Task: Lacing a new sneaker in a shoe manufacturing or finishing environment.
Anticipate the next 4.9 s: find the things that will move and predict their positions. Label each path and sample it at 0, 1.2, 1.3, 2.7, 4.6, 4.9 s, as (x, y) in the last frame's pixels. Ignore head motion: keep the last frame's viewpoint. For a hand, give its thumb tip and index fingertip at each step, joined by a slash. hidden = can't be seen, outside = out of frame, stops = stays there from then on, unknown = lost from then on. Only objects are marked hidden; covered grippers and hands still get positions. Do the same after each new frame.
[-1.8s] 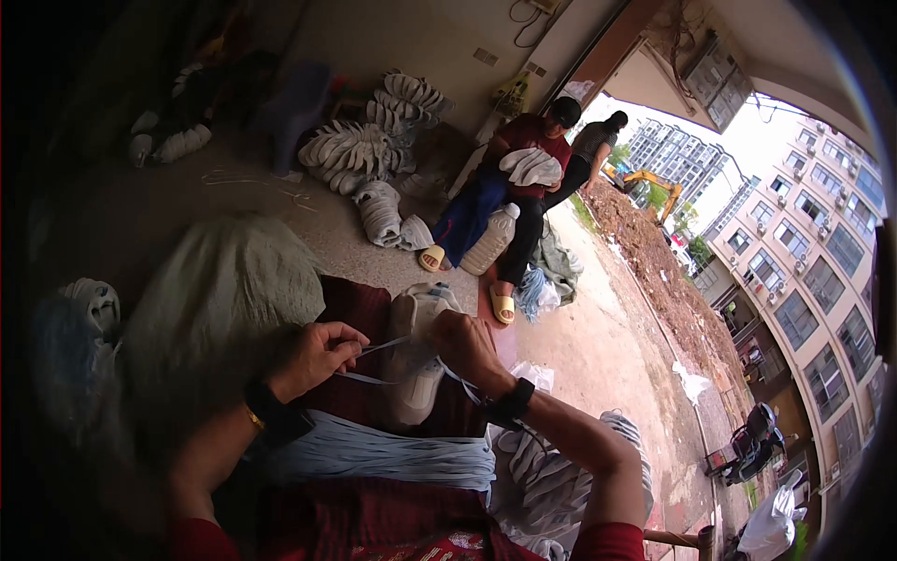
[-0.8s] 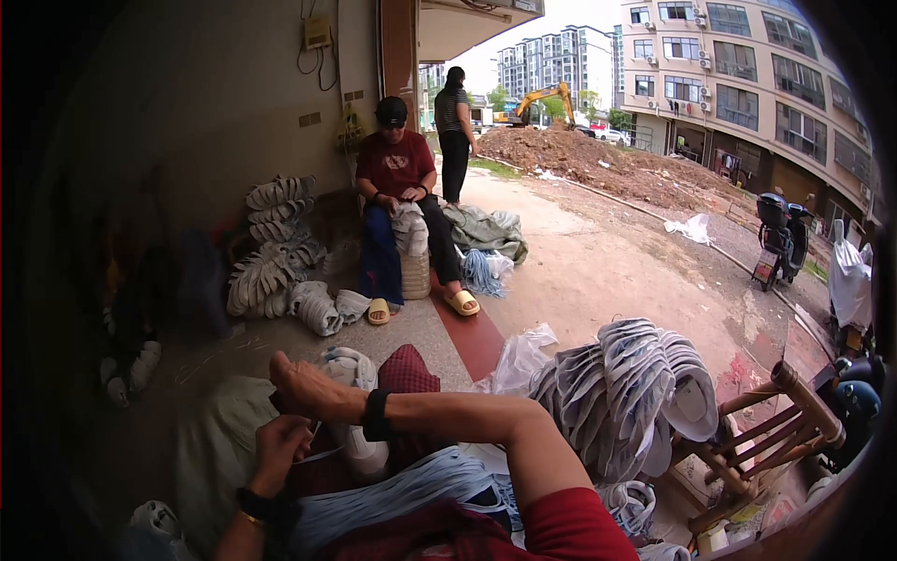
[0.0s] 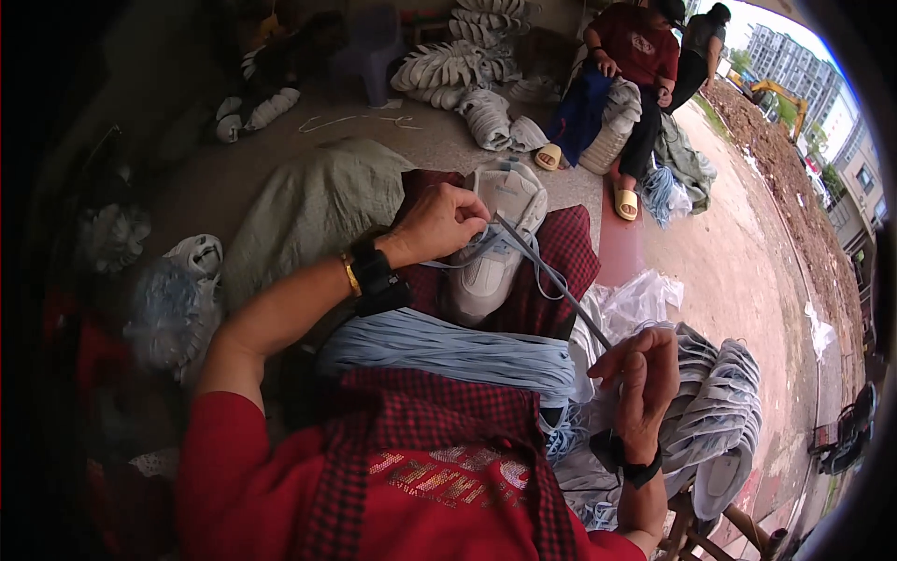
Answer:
white sneaker: (496, 241) (492, 213) (497, 208) (487, 246) (486, 248) (490, 252)
light blue shoelace: (502, 238) (530, 247) (536, 253) (473, 220) (497, 243) (498, 247)
left hand: (482, 224)/(482, 221) (512, 254)/(514, 244) (506, 247)/(509, 237) (464, 196)/(462, 194) (488, 216)/(487, 211) (486, 215)/(490, 206)
right hand: (637, 351)/(633, 349) (454, 247)/(459, 220) (417, 251)/(424, 222) (500, 218)/(501, 183) (511, 225)/(513, 186) (504, 223)/(516, 183)

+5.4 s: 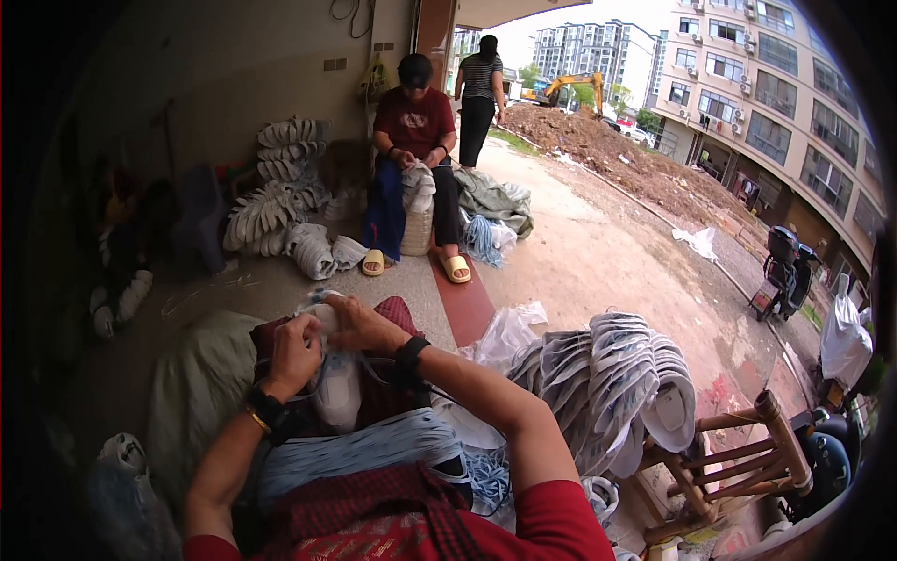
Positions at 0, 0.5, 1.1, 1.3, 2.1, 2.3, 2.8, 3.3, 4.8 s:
white sneaker: (334, 365) (335, 370) (343, 364) (344, 353) (342, 360) (342, 360) (340, 362) (351, 352) (335, 357)
light blue shoelace: (334, 362) (331, 365) (350, 358) (349, 341) (339, 350) (336, 347) (335, 357) (353, 339) (339, 347)
left hand: (315, 341)/(316, 330) (317, 333)/(315, 322) (328, 343)/(321, 339) (310, 314)/(307, 313) (240, 331)/(234, 329) (196, 339)/(191, 337) (320, 378)/(303, 373) (333, 360)/(316, 328) unknown
right hand: (331, 343)/(324, 307) (329, 341)/(315, 329) (362, 325)/(364, 315) (447, 293)/(440, 284) (420, 302)/(425, 303) (470, 285)/(478, 287) (356, 334)/(372, 340) (423, 312)/(428, 307) (377, 338)/(379, 313)

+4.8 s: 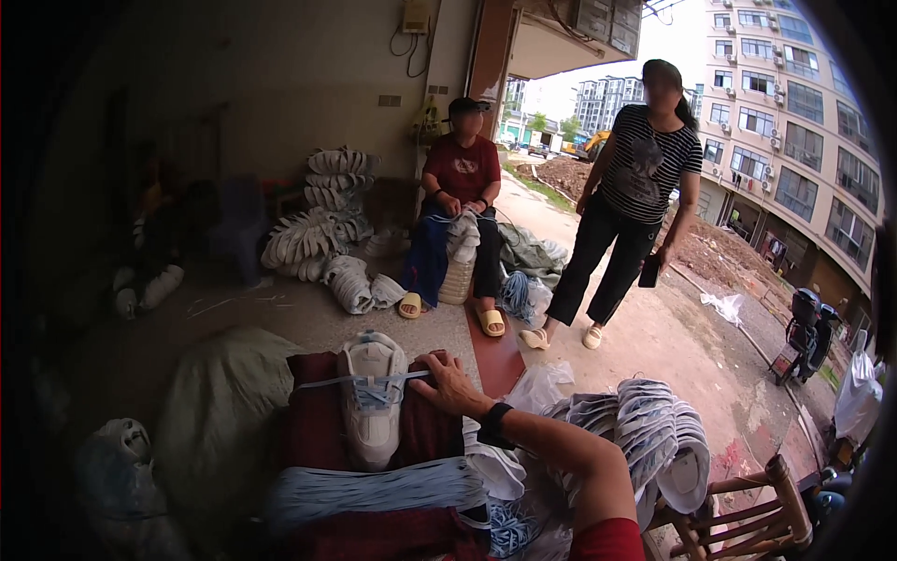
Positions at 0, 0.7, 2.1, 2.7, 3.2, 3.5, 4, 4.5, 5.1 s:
right hand: (414, 384)/(418, 361) (413, 388)/(416, 360) (412, 386)/(420, 357) (419, 388)/(423, 351) (412, 410)/(397, 397) (397, 402)/(398, 394) (402, 387)/(391, 373) (393, 386)/(385, 376) (407, 371)/(392, 358)

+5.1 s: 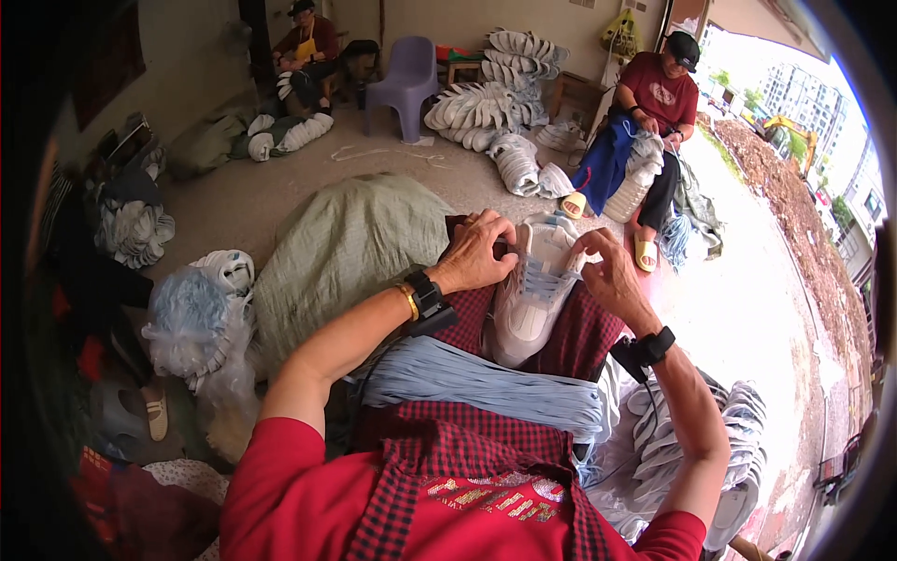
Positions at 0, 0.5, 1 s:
right hand: (586, 269)/(577, 250) (567, 288)/(563, 273) (560, 279)/(569, 273)

